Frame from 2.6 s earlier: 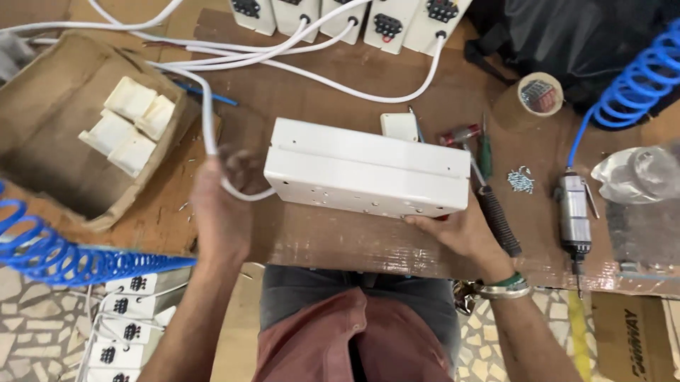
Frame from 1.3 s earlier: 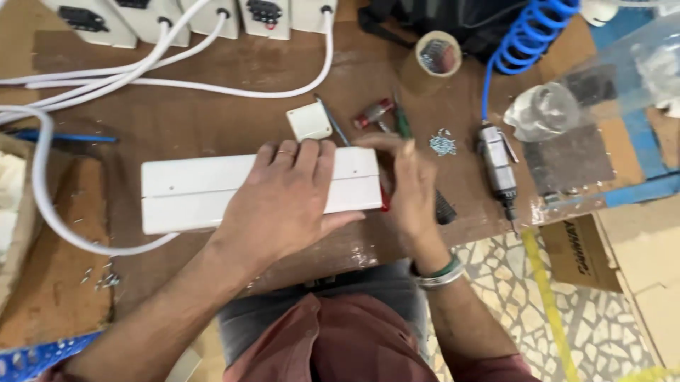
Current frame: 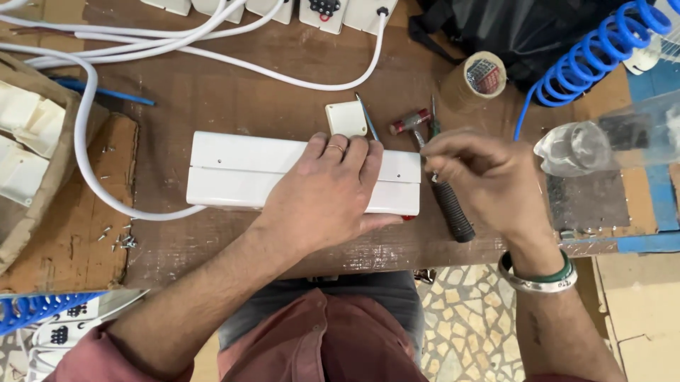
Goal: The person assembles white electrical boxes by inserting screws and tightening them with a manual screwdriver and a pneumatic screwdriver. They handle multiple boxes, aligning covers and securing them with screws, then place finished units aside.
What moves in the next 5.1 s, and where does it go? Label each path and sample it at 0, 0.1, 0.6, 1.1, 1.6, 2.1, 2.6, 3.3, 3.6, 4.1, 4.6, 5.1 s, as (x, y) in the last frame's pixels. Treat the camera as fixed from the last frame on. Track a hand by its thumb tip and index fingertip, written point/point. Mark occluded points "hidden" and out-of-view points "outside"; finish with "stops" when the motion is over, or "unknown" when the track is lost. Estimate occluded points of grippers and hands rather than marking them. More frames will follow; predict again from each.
silver pneumatic screwdriver with blue hose: (524, 187) (524, 187) (524, 187) (524, 187) (524, 187) (524, 187) (524, 187) (524, 187) (515, 195) (617, 181) (551, 137) (529, 131)
small silver screw: (424, 160) (406, 171) hidden hidden hidden hidden hidden hidden (397, 170) stops
right hand: (432, 168)/(430, 151) (415, 179)/(411, 169) (415, 176)/(401, 169) (403, 179)/(398, 169) (401, 175)/(399, 165) (405, 176)/(398, 167) (404, 181)/(405, 167) (407, 181)/(407, 173) (513, 153)/(535, 147) (598, 183)/(573, 154) (480, 128)/(500, 72) (465, 127)/(485, 71)

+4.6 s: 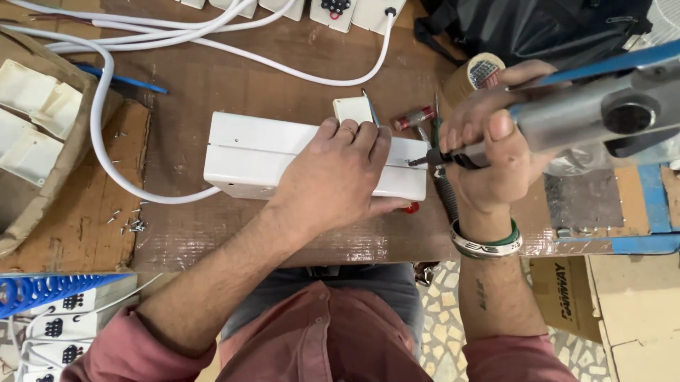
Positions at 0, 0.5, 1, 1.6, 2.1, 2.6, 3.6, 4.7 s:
silver pneumatic screwdriver with blue hose: (574, 119) (551, 113) (546, 119) (531, 132) (527, 124) (520, 119) (516, 92) (514, 103)
right hand: (500, 115)/(520, 63) (485, 115)/(506, 62) (499, 120)/(515, 74) (446, 134)/(478, 95) (440, 134)/(473, 102) (424, 137)/(454, 96) (422, 124)/(445, 80) (417, 131)/(446, 94)

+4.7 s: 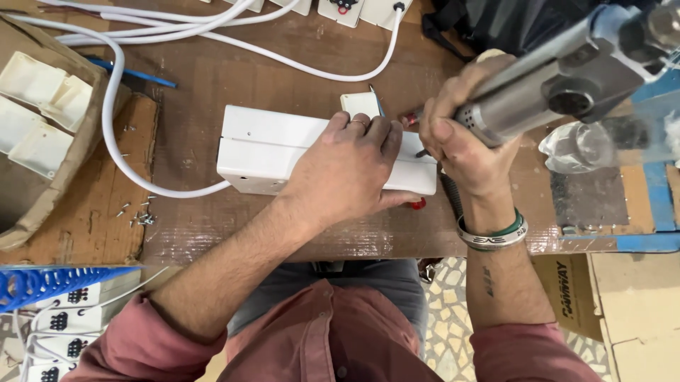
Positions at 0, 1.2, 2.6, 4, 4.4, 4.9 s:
white electrical box with cable: (327, 154) (320, 156) (294, 148) (256, 171) (260, 171) (259, 180)
silver pneumatic screwdriver with blue hose: (537, 95) hidden (515, 184) stops
red-headed mallet with black grip: (445, 178) (445, 178) (445, 178) (328, 78) (340, 88) (294, 119)
left hand: (412, 196)/(388, 122) (386, 185)/(360, 116) (161, 128)/(217, 107) (119, 152)/(183, 122) (125, 150)/(184, 123) (130, 153)/(168, 111)
right hand: (432, 125)/(462, 87) (479, 151)/(478, 144) (301, 249)/(289, 239) (373, 129)/(353, 68) (380, 137)/(362, 86) (340, 137)/(325, 86)

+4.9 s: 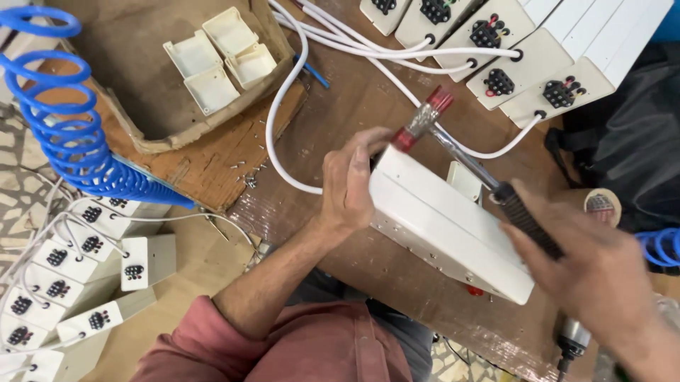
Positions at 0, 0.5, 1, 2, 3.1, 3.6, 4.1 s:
white electrical box with cable: (448, 223) (458, 218) (462, 225) (464, 224) (453, 224) (452, 223) (482, 228)
red-headed mallet with black grip: (495, 188) (572, 246) (386, 299) (377, 287) (576, 325) (536, 282) (511, 278)
left hand: (365, 150)/(391, 127) (372, 150)/(401, 141) (372, 151)/(401, 149) (369, 148)/(405, 147) (401, 163)/(402, 148) (403, 162)/(401, 148) (398, 169)/(415, 161)
right hand: (519, 219)/(532, 175) (520, 298)/(555, 266) (372, 312)/(375, 306) (369, 293)/(370, 290) (559, 329)/(574, 333) (523, 284)/(536, 280) (491, 321)/(502, 318)

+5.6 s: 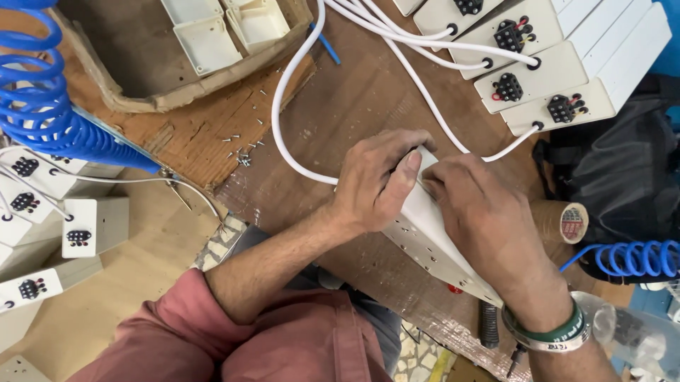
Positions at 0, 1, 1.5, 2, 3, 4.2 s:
white electrical box with cable: (438, 231) (437, 232) (437, 234) (439, 232) (486, 250) (468, 239)
silver pneumatic screwdriver with blue hose: hidden hidden hidden hidden (550, 323) (661, 139)
small silver screw: hidden (422, 174) (423, 179) (422, 178) (436, 174) (436, 174)
left hand: (416, 161)/(430, 148) (414, 162)/(430, 148) (416, 163)/(430, 150) (416, 161)/(430, 152) (444, 174)/(457, 169) (430, 156)/(448, 151)
right hand: (437, 191)/(433, 174) (427, 187)/(432, 171) (427, 188)/(430, 179) (423, 190)/(431, 173) (568, 308)/(605, 320) (599, 134)/(658, 90)

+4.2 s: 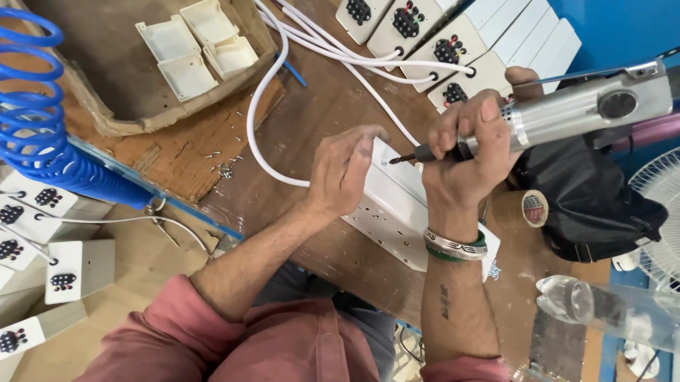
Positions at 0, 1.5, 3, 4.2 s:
silver pneumatic screwdriver with blue hose: (558, 115) (541, 123) (525, 111) (521, 111)
right hand: (488, 106)/(524, 69) (464, 121)/(506, 82) (430, 119)/(469, 81) (426, 118)/(467, 68)

